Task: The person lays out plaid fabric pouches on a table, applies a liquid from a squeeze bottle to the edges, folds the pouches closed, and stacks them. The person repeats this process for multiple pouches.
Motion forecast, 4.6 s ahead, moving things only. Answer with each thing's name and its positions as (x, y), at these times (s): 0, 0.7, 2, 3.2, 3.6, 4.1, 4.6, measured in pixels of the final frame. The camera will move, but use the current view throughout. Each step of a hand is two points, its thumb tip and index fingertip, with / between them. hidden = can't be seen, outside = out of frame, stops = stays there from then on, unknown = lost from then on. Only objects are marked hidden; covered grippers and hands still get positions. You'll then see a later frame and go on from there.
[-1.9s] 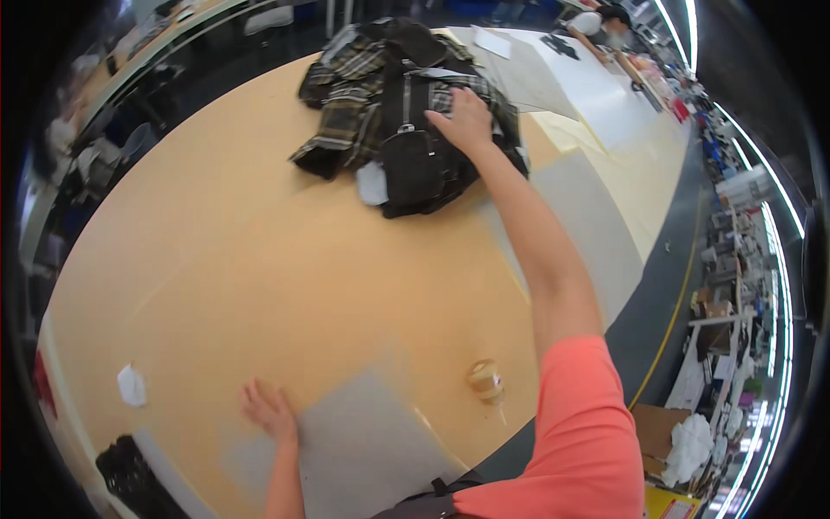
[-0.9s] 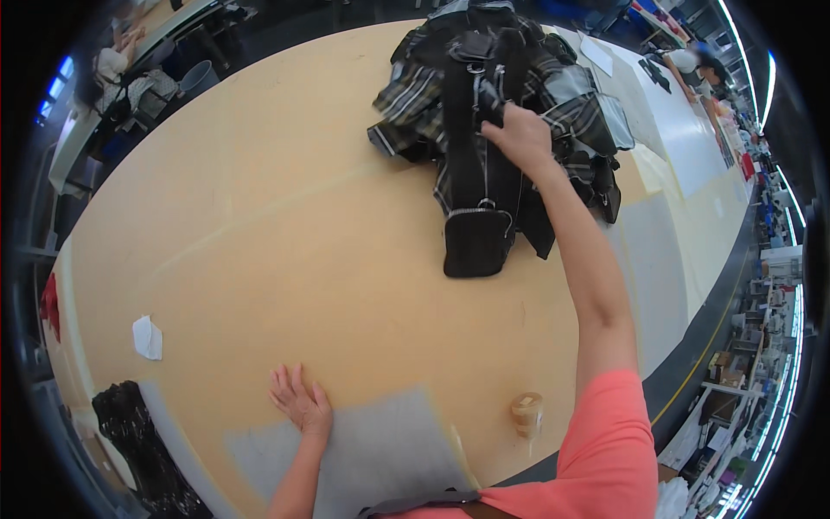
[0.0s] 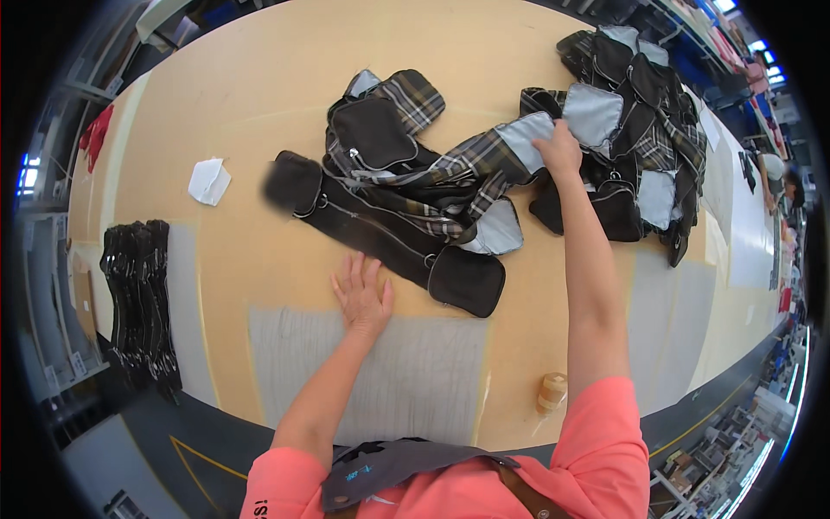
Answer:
plaid fabric pouch with grey-lined ends: (473, 162) outside (359, 400) (351, 417) stops
plaid fabric pouch with grey-lined ends: (380, 235) (380, 235) (380, 235) (380, 235) (378, 221) (257, 287) (322, 453)
left hand: (388, 285)/(376, 263) (382, 320)/(357, 279) (265, 378)/(257, 367) (355, 420)/(348, 397) outside (226, 492)/(217, 483) (283, 371)/(279, 352)

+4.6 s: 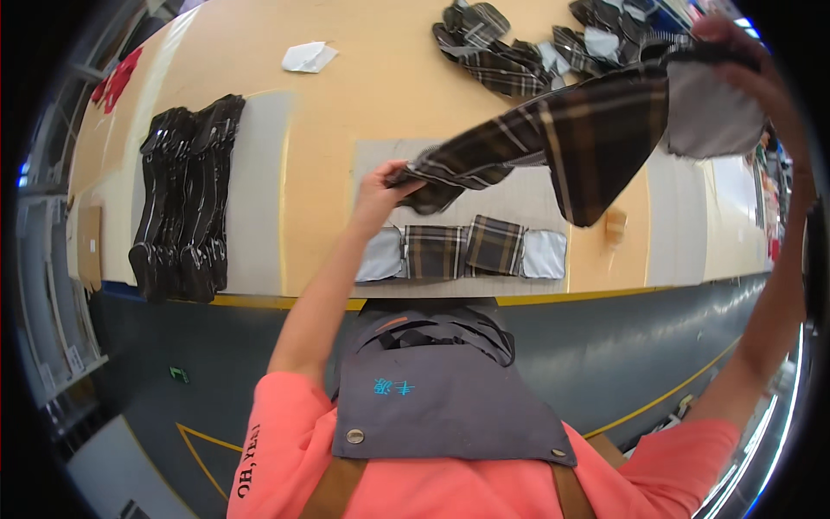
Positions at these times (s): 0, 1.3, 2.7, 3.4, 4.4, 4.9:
plaid fabric pouch with grey-lined ends: (558, 130) (476, 200) stops
plaid fabric pouch with grey-lined ends: hidden (522, 79) (491, 126) (467, 158) stops
plaid fabric pouch with grey-lined ends: hidden hidden (510, 53) (510, 53) (517, 33) (536, 50)
left hand: (420, 183)/(416, 166) (439, 203)/(441, 194) (378, 118)/(373, 117) (366, 163)/(361, 161) (504, 132)/(505, 120) (523, 112)/(520, 89)
right hand: (725, 75)/(699, 40) (489, 204)/(494, 199) (585, 143)/(580, 134) (554, 173)/(559, 167) (554, 14)/(552, 8) unknown

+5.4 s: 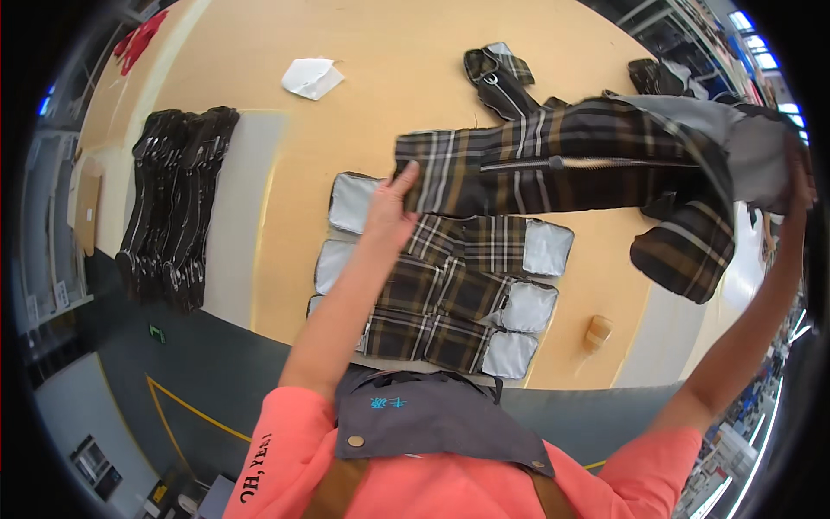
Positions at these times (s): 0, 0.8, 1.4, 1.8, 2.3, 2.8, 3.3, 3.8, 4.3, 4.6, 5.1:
plaid fabric pouch with grey-lined ends: (584, 158) (458, 176) (470, 175) stops
plaid fabric pouch with grey-lined ends: (506, 88) (506, 88) (506, 88) (506, 88) (506, 88) (529, 110) (557, 85) (490, 113) (486, 119) (485, 122) (490, 126)
left hand: (407, 163)/(411, 157) (345, 149)/(338, 141) (354, 133)/(350, 137) (459, 179)/(455, 172) (478, 184)/(474, 162) (476, 104)/(498, 83) (488, 72)/(489, 70) (407, 61)/(413, 49) (436, 127)/(437, 118) (413, 93)/(413, 99) (397, 96)/(373, 88)

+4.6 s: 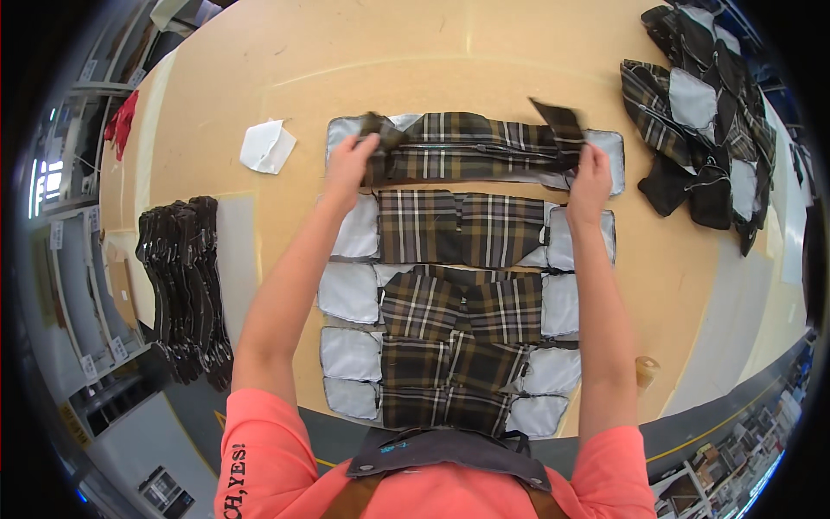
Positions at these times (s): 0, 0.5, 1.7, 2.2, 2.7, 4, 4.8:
white paper tissue: (267, 147) (267, 147) (268, 145) (268, 214) (316, 474) (326, 388) (450, 402)
amber squeeze bottle: (645, 372) (645, 372) (645, 372) (645, 372) (645, 372) (645, 372) (644, 395)
left hand: (374, 137)/(380, 141) (357, 146)/(332, 140) (271, 163)/(266, 158) (265, 242)/(263, 234) (303, 477)/(305, 471) (293, 393)/(305, 381) (423, 399)/(407, 406)
right hand: (582, 152)/(580, 146) (606, 150)/(602, 148) (648, 356)/(664, 345) (492, 320)/(508, 274) (374, 404)/(364, 390) (437, 403)/(434, 387) (655, 396)/(648, 370)

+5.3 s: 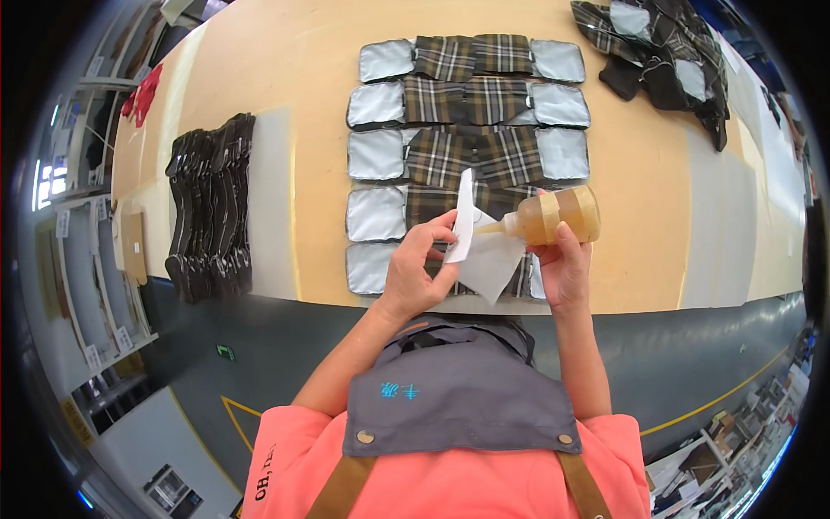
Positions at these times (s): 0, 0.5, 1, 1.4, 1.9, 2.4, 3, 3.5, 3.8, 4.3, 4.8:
white paper tissue: (477, 240) (458, 265) (450, 283) (435, 270) (294, 91) (310, 89) stops
amber squeeze bottle: (555, 217) (541, 226) (531, 202) (513, 174) (586, 99) (613, 78) (592, 57) (582, 58) (584, 60) (584, 63) (584, 67)
left hand: (457, 253)/(457, 238) (435, 252)/(439, 238) (438, 270)/(419, 265) (414, 253)/(408, 246) (276, 89)/(282, 84) (358, 61)/(363, 34) (519, 79)/(518, 66) (509, 77)/(507, 72) stops
right hand: (559, 224)/(559, 196) (558, 232)/(540, 214) (567, 209)/(545, 167) (537, 161)/(512, 163) (612, 100)/(596, 99) (635, 87)/(620, 85) (606, 59)/(604, 59) (594, 58)/(596, 60) (596, 62)/(598, 62) (595, 67)/(600, 64) (597, 69)/(599, 68)

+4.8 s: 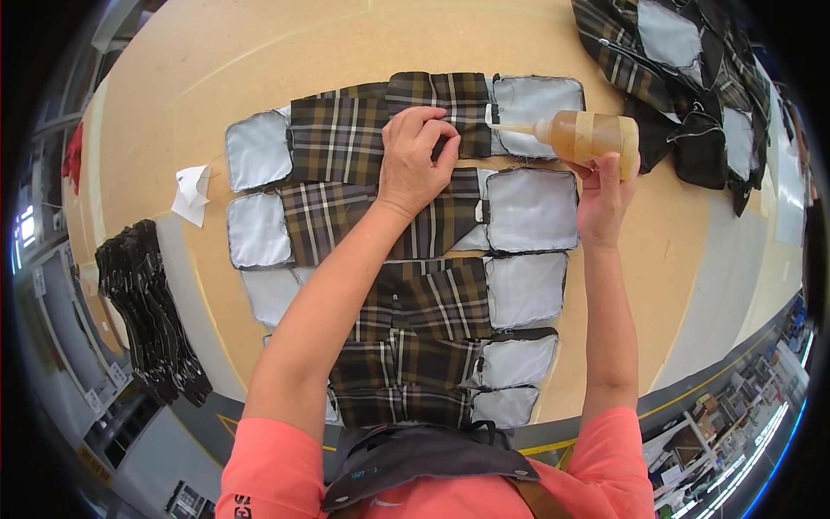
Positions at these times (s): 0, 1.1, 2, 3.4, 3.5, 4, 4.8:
amber squeeze bottle: (590, 140) (575, 233) (609, 237) (558, 326) (558, 328) (633, 337) (539, 393)
left hand: (453, 141)/(451, 136) (452, 230)/(453, 211) (358, 200)/(362, 185) (449, 320)/(455, 304) (449, 320)/(455, 303) (475, 371)/(485, 356) (443, 378)/(450, 365)
right hand: (614, 151)/(613, 128) (585, 261)/(611, 213) (647, 259)/(623, 222) (551, 360)/(597, 301) (551, 362)/(597, 303) (653, 363)/(639, 325) (538, 421)/(572, 372)

